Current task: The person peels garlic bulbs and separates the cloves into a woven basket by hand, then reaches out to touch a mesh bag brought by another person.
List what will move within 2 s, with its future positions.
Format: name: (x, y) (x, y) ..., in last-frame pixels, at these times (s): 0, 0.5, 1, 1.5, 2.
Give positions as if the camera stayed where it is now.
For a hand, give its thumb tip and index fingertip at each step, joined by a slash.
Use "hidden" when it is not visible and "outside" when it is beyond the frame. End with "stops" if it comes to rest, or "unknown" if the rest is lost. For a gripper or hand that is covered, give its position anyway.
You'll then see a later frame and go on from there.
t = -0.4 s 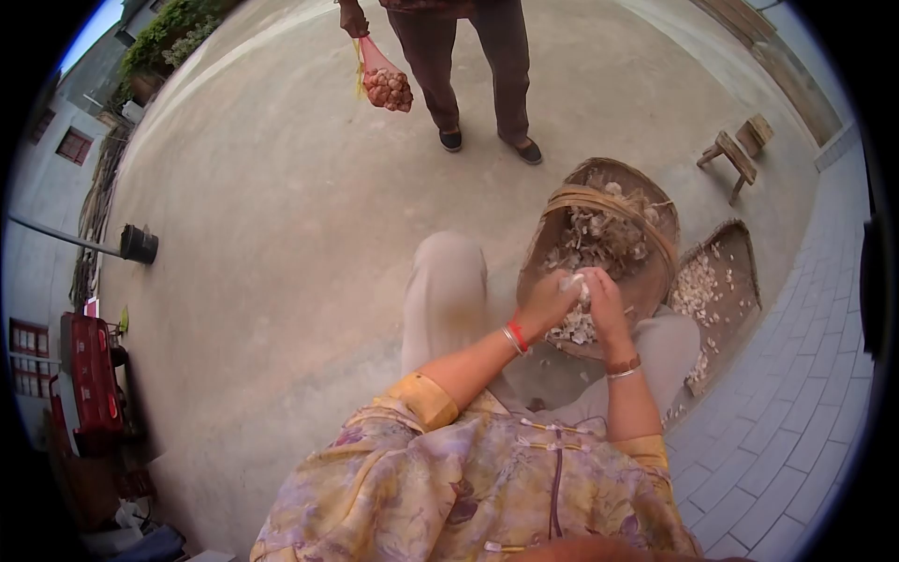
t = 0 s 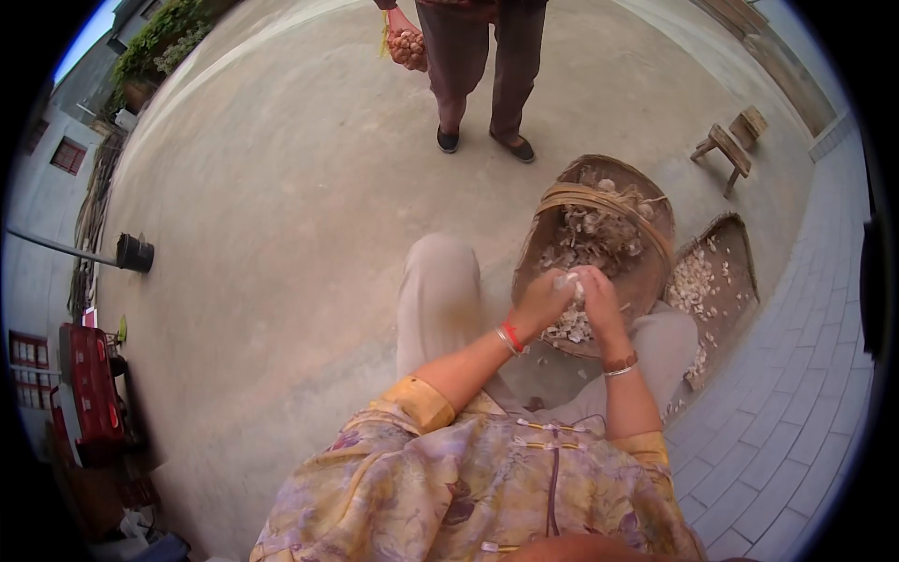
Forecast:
white garlic bulb: (573, 287) (572, 283) (581, 284) (592, 272) (590, 267)
left hand: (573, 283)/(570, 286) (573, 285)/(570, 280) (575, 288)/(573, 275) (573, 243)/(575, 235) (578, 184)/(577, 181)
right hand: (583, 272)/(571, 275) (579, 274)/(568, 277) (589, 267)/(575, 269) (606, 257)/(588, 257) (603, 250)/(588, 251)

